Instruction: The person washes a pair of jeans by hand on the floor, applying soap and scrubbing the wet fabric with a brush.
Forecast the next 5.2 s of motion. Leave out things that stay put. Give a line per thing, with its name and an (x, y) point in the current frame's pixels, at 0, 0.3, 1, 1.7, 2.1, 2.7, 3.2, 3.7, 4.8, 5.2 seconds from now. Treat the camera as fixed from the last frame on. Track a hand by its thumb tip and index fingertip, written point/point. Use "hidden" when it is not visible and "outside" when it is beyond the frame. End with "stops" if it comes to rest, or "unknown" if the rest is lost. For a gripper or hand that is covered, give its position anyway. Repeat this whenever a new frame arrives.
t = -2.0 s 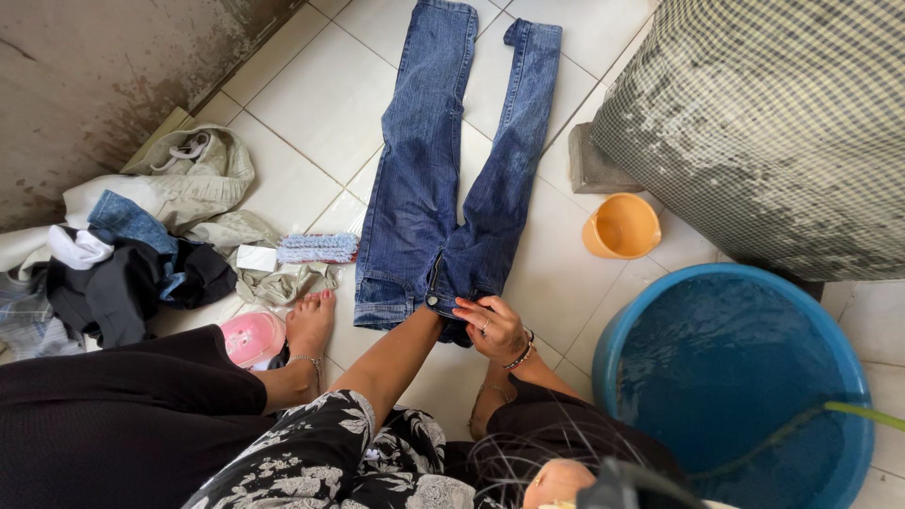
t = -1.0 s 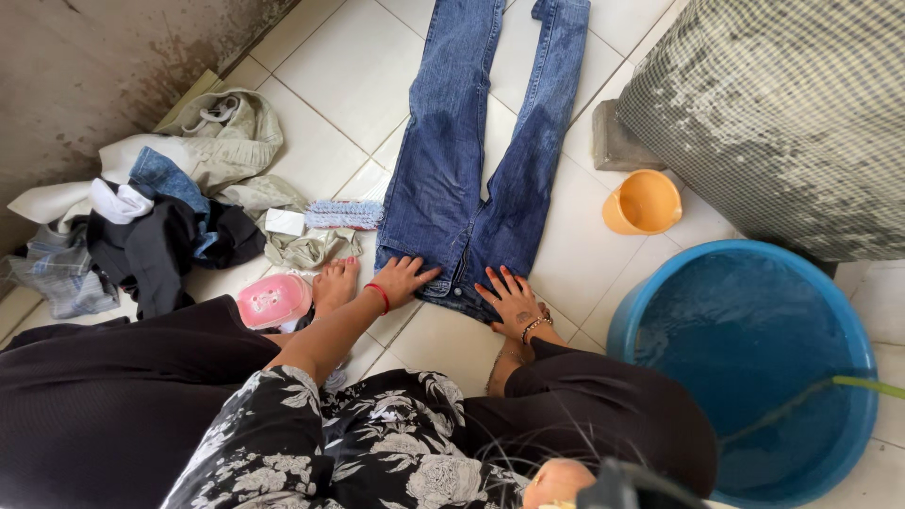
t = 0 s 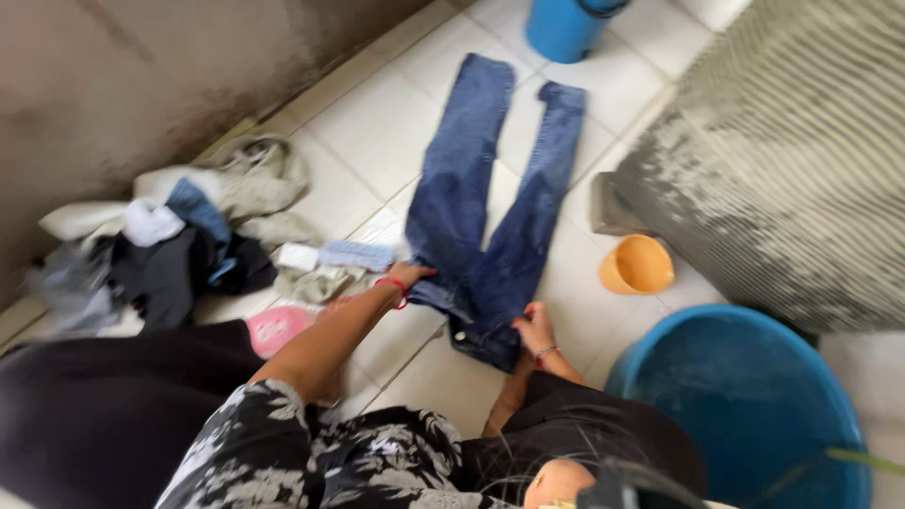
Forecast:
blue jeans: (474, 240) (514, 254) (494, 235) (485, 231) (490, 238) (485, 233) (484, 216) (492, 232) (490, 230) (486, 221)
orange plastic mug: (636, 266) (636, 266) (650, 269) (745, 395) (728, 426) (559, 416) (497, 254) (592, 264) (781, 337) (592, 268)
left hand: (433, 270)/(430, 274) (426, 286)/(409, 270) (452, 290)/(455, 284) (504, 302)/(518, 272) (486, 330)/(497, 305) (529, 269)/(536, 273) (478, 263)/(480, 255) (491, 264)/(493, 252) (492, 309)/(486, 292) (534, 267)/(543, 239)
right hand: (512, 314)/(525, 300) (560, 346)/(564, 330) (639, 286)/(644, 288) (702, 429)/(702, 417) (697, 394)/(707, 394) (596, 354)/(590, 351) (494, 220)/(509, 216) (595, 269)/(612, 254) (720, 366)/(741, 363) (556, 288)/(570, 287)

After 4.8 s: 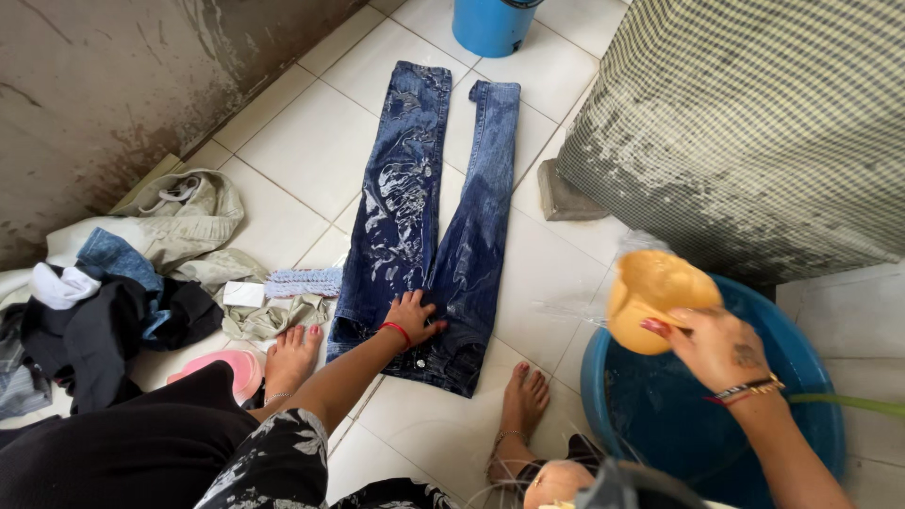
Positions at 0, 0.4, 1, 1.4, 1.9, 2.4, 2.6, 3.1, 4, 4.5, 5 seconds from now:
blue jeans: (421, 247) (417, 241) (418, 248) (413, 255) (434, 256) (433, 252) (426, 249) (433, 235) (432, 266) stops
orange plastic mug: (660, 300) (491, 294) (499, 226) (693, 369) (690, 328) (488, 198) (464, 167) (401, 239) (637, 362) (684, 336) (684, 336)
left hand: (442, 324)/(433, 308) (474, 273)/(475, 243) (460, 299)/(445, 268) (426, 341)/(437, 305) (464, 346)/(463, 309) (437, 307)/(436, 278) (433, 305)/(432, 276) (425, 289)/(418, 265) (297, 288)/(284, 280) (272, 308)/(230, 288) (263, 298)/(207, 293)
right hand: (651, 326)/(670, 317) (491, 290)/(505, 285) (506, 223)/(531, 234) (676, 345)/(688, 353) (688, 337)/(702, 339) (494, 203)/(513, 199) (474, 185)/(488, 175) (424, 238)/(422, 238) (622, 316)/(634, 316) (437, 320)/(444, 295) (465, 320)/(467, 310)

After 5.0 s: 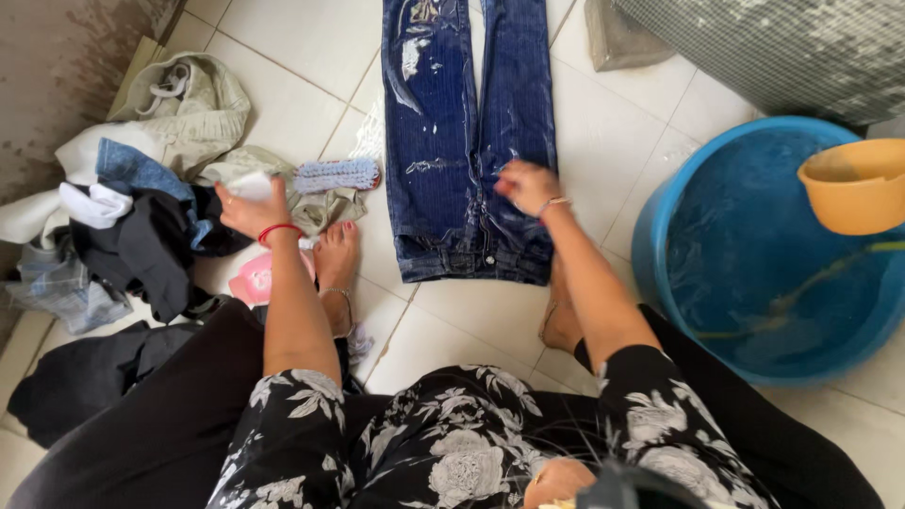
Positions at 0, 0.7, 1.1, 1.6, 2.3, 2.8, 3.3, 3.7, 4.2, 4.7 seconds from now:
white soap bar: (250, 185) (449, 202) (456, 187) (415, 139) (395, 227) (456, 234) (485, 209) (497, 186) (492, 217) (507, 184)
left hand: (284, 179)/(223, 179) (424, 237)/(414, 209) (411, 240)/(399, 216) (402, 246)/(387, 220) (387, 235)/(379, 226) (432, 219)/(426, 197) (423, 206)/(423, 175) (477, 229)/(460, 220) (479, 271)/(485, 248) (480, 269)/(495, 255)
right hand: (507, 182)/(509, 170) (524, 189)/(508, 199) (440, 205)/(435, 179) (405, 152)/(404, 131) (402, 230)/(395, 214) (459, 244)/(445, 234) (485, 225)/(476, 211) (494, 200)/(489, 181) (497, 202)/(495, 197) (497, 194)/(497, 173)

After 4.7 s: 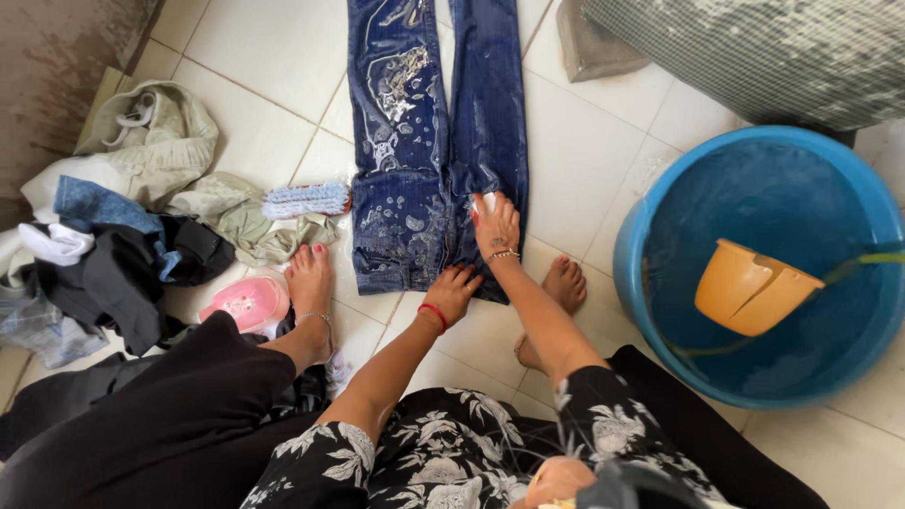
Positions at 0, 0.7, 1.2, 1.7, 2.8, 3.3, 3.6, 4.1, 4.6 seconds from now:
white soap bar: (486, 205) (473, 241) (490, 213) (467, 218) (464, 145) (476, 158) (480, 164) stops
left hand: (466, 292)/(480, 277) (468, 293)/(479, 279) (465, 290)/(481, 275) (484, 307)/(487, 288) (433, 187)/(428, 161) (460, 229)/(453, 194) (462, 247)/(453, 210) (451, 252)/(451, 224) (453, 221)/(449, 207)
right hand: (477, 216)/(475, 195) (472, 246)/(469, 228) (487, 217)/(494, 202) (463, 223)/(460, 202) (463, 153)/(458, 143) (469, 166)/(462, 151) (493, 169)/(486, 154) (644, 219)/(642, 221) (606, 154)/(595, 161)

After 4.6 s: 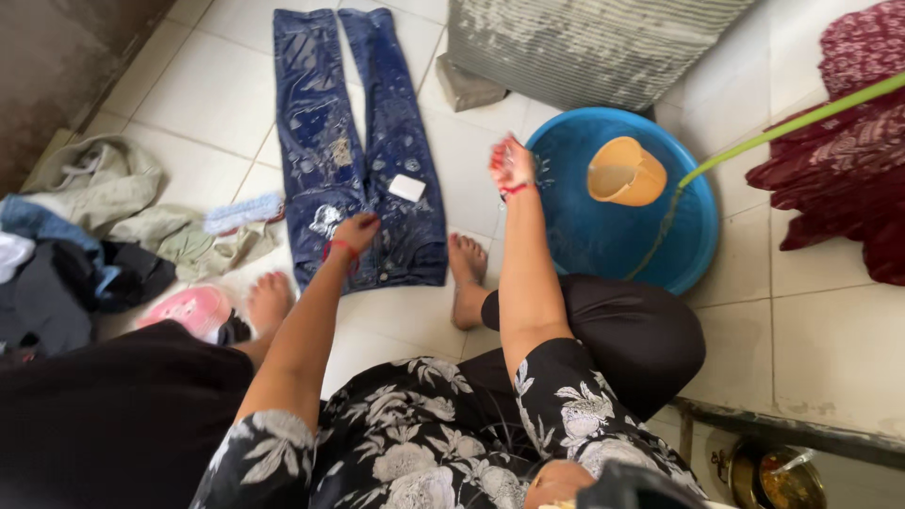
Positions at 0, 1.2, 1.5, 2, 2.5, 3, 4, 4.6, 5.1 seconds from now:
white soap bar: (407, 187) (388, 199) (385, 200) (382, 192) (331, 212) (291, 162) (384, 194) (389, 190) (373, 86)
left hand: (382, 218)/(378, 211) (387, 248)/(397, 230) (385, 263)/(398, 247) (386, 264)/(398, 249) (386, 265)/(397, 253) (387, 266)/(398, 255) (326, 130)/(323, 114) (328, 115)/(323, 97) (363, 205)/(375, 180)
right hand: (491, 146)/(485, 153) (394, 206)/(385, 192) (388, 220)/(372, 209) (377, 208)/(368, 188) (335, 212)/(326, 206) (297, 176)/(292, 167) (383, 213)/(370, 193) (392, 197)/(381, 178) (377, 102)/(372, 83)

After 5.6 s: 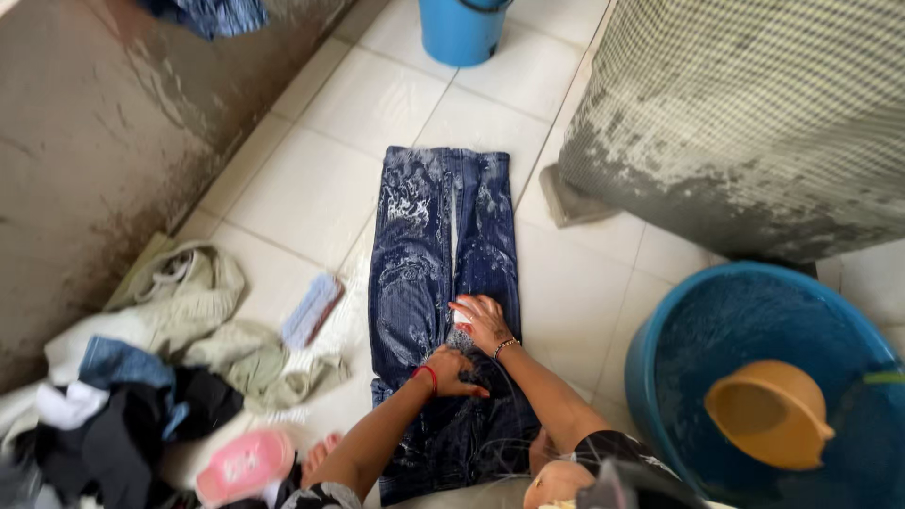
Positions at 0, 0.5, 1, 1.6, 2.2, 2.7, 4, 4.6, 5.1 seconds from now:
blue jeans: (445, 318) (439, 357) (435, 343) (438, 328) (442, 325) (448, 314) stops
white soap bar: (461, 315) (467, 332) (456, 261) (457, 237) (402, 290) (419, 373) (453, 176) (464, 317) (244, 388)
left hand: (482, 398)/(468, 373) (479, 410)/(471, 410) (479, 424)/(472, 421) (481, 419)/(471, 420) (481, 418)/(470, 418) (378, 286)/(364, 262) (411, 188)/(404, 168) (444, 369)/(435, 343) (430, 343)/(425, 316)
right hand: (460, 325)/(450, 303) (458, 351)/(454, 329) (448, 278)/(444, 254) (448, 254)/(444, 229) (394, 307)/(389, 287) (410, 374)/(415, 371) (449, 188)/(449, 173) (453, 317)/(454, 300) (326, 338)/(317, 321)

